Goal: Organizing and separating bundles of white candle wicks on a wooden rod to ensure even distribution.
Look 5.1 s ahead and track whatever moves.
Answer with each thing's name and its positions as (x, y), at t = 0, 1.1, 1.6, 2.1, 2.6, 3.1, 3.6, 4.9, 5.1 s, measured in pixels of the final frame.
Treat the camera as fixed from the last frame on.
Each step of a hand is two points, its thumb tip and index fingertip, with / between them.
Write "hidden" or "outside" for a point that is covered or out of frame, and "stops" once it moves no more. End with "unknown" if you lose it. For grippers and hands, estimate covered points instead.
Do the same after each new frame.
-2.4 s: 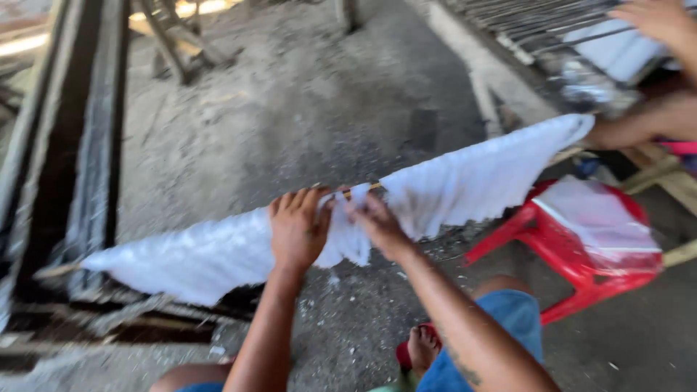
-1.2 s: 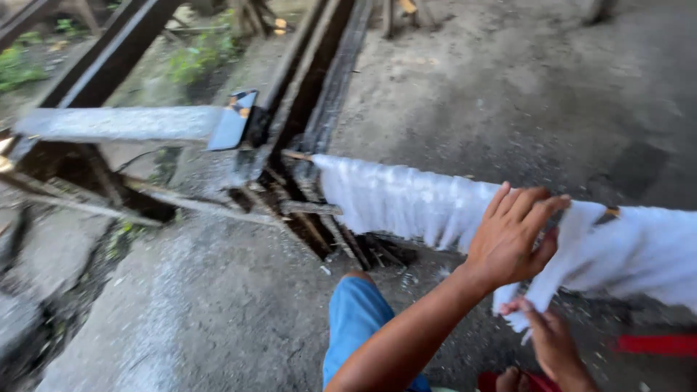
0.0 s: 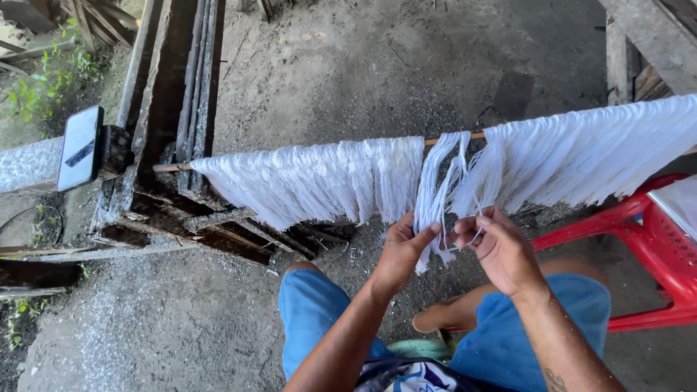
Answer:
left hand: (446, 221)/(439, 228) (454, 232)/(447, 237) (412, 230)/(416, 234) (433, 241)/(437, 248) (439, 246)/(432, 254) (437, 240)/(436, 252) (446, 241)/(437, 246) (440, 248)/(436, 256) (431, 252)/(427, 263)
right hand: (482, 219)/(479, 221) (447, 231)/(447, 226) (483, 223)/(485, 224) (444, 222)/(443, 225) (430, 238)/(430, 244) (434, 224)/(434, 224) (440, 229)/(449, 238) (450, 244)/(452, 247) (465, 240)/(468, 240)

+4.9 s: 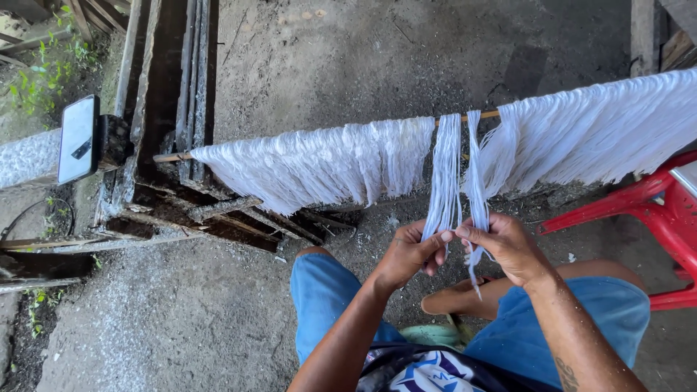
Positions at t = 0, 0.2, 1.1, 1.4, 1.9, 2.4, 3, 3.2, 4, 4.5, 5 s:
left hand: (451, 233)/(447, 242) (441, 238)/(437, 249) (406, 220)/(409, 212) (422, 231)/(426, 235) (423, 223)/(424, 229) (446, 243)/(437, 240) (435, 248)/(426, 245) (452, 250)/(439, 245) (442, 256)/(437, 256) (417, 224)/(416, 224) (443, 215)/(440, 216)
right hand: (461, 229)/(462, 232) (476, 224)/(479, 224) (479, 207)/(466, 203) (444, 217)/(437, 216) (452, 220)/(448, 216) (436, 231)/(437, 214) (476, 213)/(470, 212) (440, 224)/(434, 226) (448, 211)/(442, 220) (447, 218)/(453, 218) (440, 222)/(441, 221)

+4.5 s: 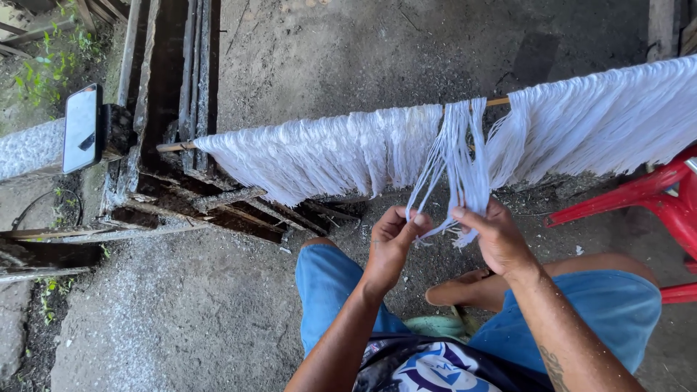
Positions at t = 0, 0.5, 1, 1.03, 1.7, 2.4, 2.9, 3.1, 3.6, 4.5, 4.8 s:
bundle of white candle wicks: (460, 172) (461, 172) (463, 172) (463, 172) (464, 175) (471, 175) (468, 178) (466, 178) (483, 170) (540, 160) hidden
left hand: (422, 216)/(421, 216) (448, 207)/(445, 208) (451, 206)/(448, 207) (446, 205)/(444, 206) (445, 212)/(444, 207) (422, 199)/(432, 196) (453, 225)/(443, 212) (446, 229)/(445, 226) (428, 237)/(440, 246) (423, 166)/(426, 160) (418, 128)/(424, 101)
right hand: (453, 210)/(459, 210) (446, 214)/(446, 213) (451, 216)/(454, 215) (455, 215)/(459, 215) (463, 213)/(463, 222) (469, 213)/(467, 216) (467, 217)/(464, 222) (463, 223)/(457, 229) (494, 210)/(484, 208) (545, 210)/(537, 217) (445, 169)/(443, 153)

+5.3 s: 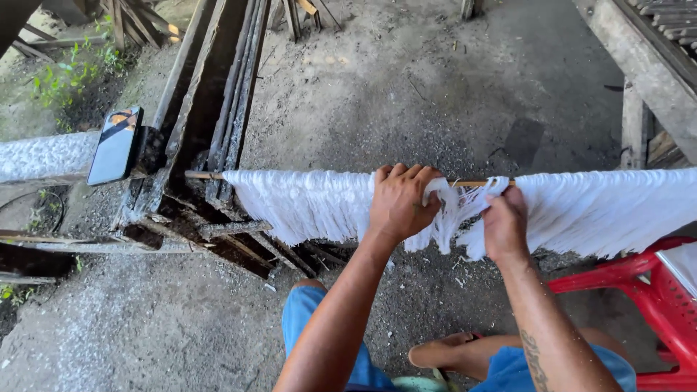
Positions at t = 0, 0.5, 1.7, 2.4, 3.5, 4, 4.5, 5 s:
bundle of white candle wicks: (492, 194) (497, 196) (480, 229) (479, 237) (472, 239) (473, 237) (472, 240) (463, 244)
left hand: (436, 197)/(437, 178) (446, 196)/(434, 180) (456, 253)/(451, 233) (460, 255)/(464, 259) (487, 273)/(474, 265) (487, 286)/(477, 289) (478, 288)/(474, 288) (462, 292)/(461, 302)
right hand: (486, 197)/(491, 190) (487, 194)/(487, 188) (465, 294)/(454, 290) (479, 256)/(483, 262) (462, 302)/(456, 306) (475, 273)/(471, 268) (482, 275)/(469, 271) (505, 270)/(492, 272)

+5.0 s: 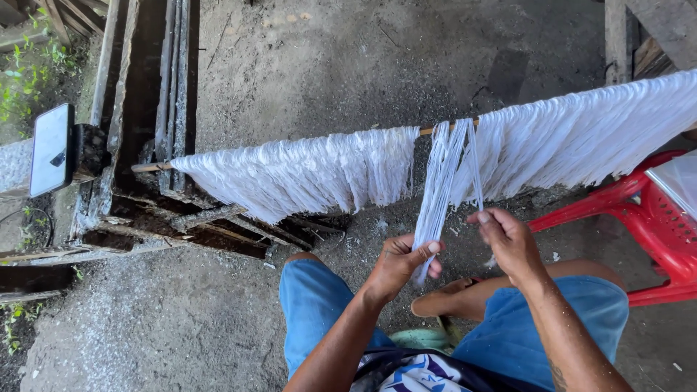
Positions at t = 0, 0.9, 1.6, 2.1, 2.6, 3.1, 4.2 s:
bundle of white candle wicks: (438, 194) (445, 185) (444, 187) (445, 189) (448, 189) (456, 189) (441, 194)
left hand: (439, 243)/(440, 253) (432, 226)/(425, 227) (419, 234)/(418, 236) (437, 245)/(428, 245) (416, 238)/(410, 240) (423, 253)/(417, 254) (434, 271)/(431, 270)
right hand: (484, 214)/(472, 218) (439, 220)/(439, 220) (467, 213)/(458, 211) (428, 235)/(424, 229) (459, 227)/(448, 224) (456, 227)/(451, 224) (447, 226)/(432, 230)

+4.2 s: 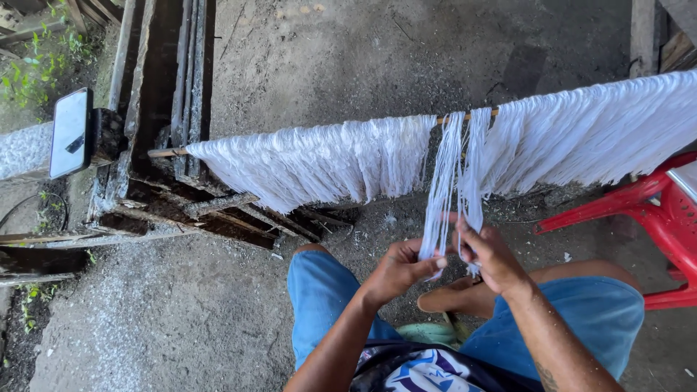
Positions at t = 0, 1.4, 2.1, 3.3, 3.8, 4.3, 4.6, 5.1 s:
bundle of white candle wicks: (455, 187) (461, 188) (461, 188) (461, 188) (541, 163) hidden hidden hidden
left hand: (446, 264)/(442, 263) (430, 247)/(428, 247) (424, 244)/(427, 253) (435, 269)/(447, 282) (423, 215)/(418, 226) (411, 135)/(419, 108) (407, 140)/(411, 111) (417, 137)/(405, 120)
right hand: (460, 220)/(444, 224) (443, 232)/(442, 230) (447, 236)/(443, 238) (446, 233)/(443, 257) (552, 205)/(542, 204) (438, 151)/(440, 137) (449, 126)/(451, 126) (454, 135)/(443, 138)

